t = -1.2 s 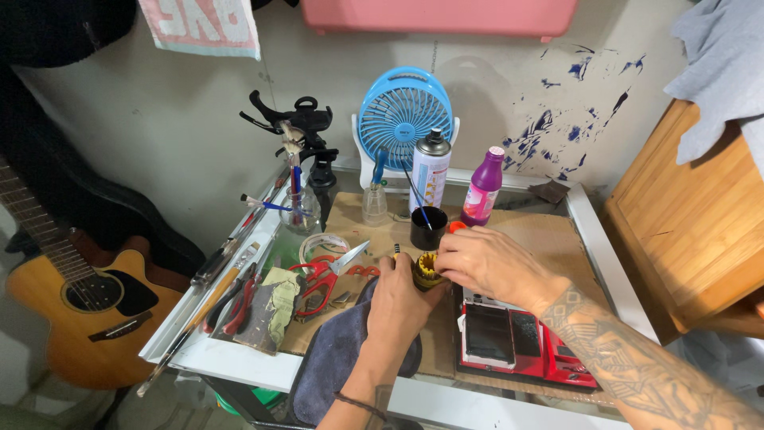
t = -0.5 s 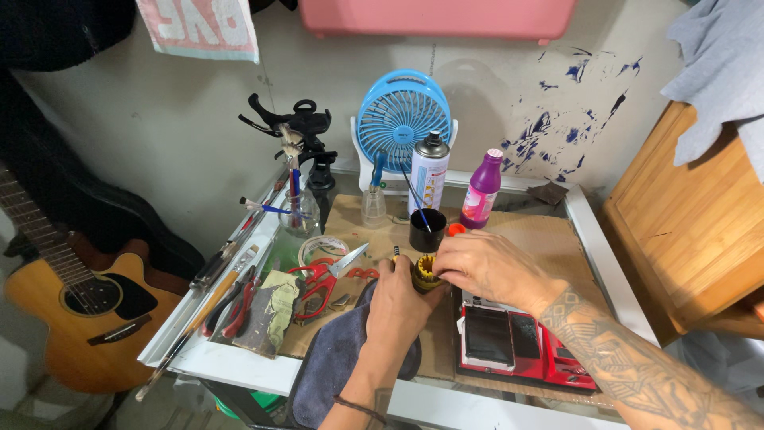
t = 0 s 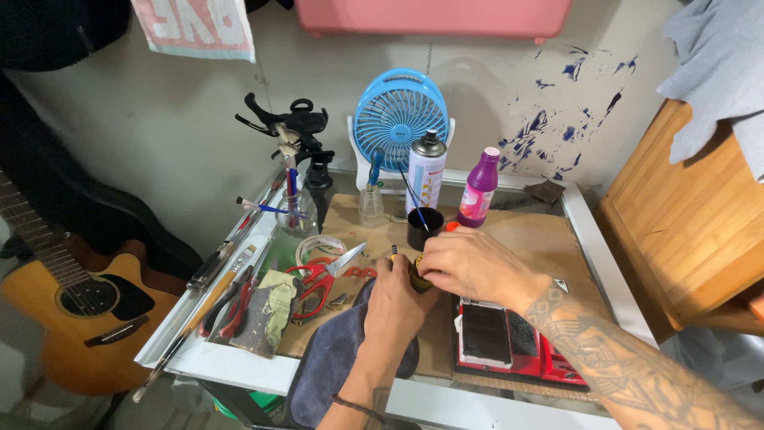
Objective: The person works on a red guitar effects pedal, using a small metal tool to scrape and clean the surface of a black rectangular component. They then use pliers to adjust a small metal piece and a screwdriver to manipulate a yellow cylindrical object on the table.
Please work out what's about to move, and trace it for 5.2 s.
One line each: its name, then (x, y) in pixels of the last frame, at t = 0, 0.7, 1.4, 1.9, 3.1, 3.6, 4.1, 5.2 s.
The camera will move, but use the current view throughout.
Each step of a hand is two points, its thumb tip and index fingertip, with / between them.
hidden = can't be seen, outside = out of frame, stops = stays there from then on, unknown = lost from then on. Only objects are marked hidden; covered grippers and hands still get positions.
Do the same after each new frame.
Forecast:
yellow-handled screwdriver: (394, 254) (393, 256) (392, 263) (424, 332) (455, 383) (457, 377) (442, 384) outside
small metal screwdriver bit: hidden hidden (438, 256) hidden (482, 382) stops
left hand: (437, 284)/(409, 269) (440, 288)/(409, 267) (432, 273)/(407, 248) (455, 350)/(445, 347) (487, 394)/(477, 397) (492, 393)/(482, 399) (471, 413)/(474, 398) (479, 427)/(477, 414)
right hand: (430, 281)/(428, 273) (437, 274)/(427, 269) (451, 251)/(447, 247) (474, 303)/(466, 292) (511, 364)/(490, 334) (514, 363)/(492, 333) (542, 388)/(538, 371) (498, 403)/(486, 407)

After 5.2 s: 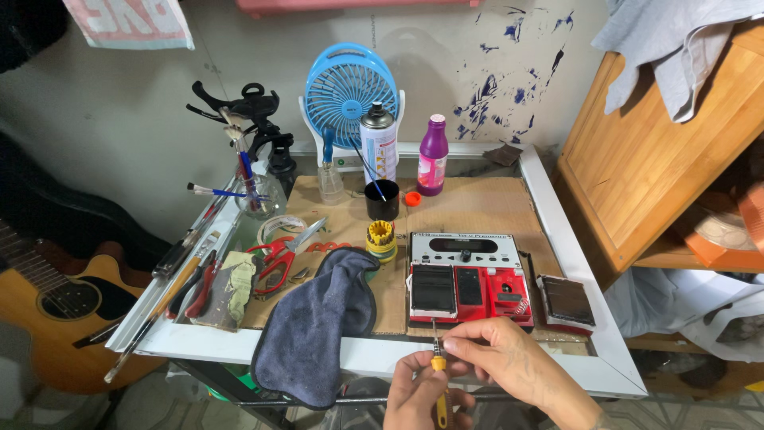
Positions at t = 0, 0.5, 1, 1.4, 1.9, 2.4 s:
yellow-handled screwdriver: (439, 380) (438, 379) (439, 357) (440, 366) (442, 375) (443, 373)
left hand: (437, 369)/(437, 359) (437, 367)/(435, 357) (445, 362)/(436, 347) (445, 357)/(435, 346) (429, 371)/(453, 374) (439, 370)/(454, 381)
right hand: (449, 343)/(441, 350) (441, 327)/(437, 345) (439, 324)/(438, 334) (436, 326)/(435, 338) stops

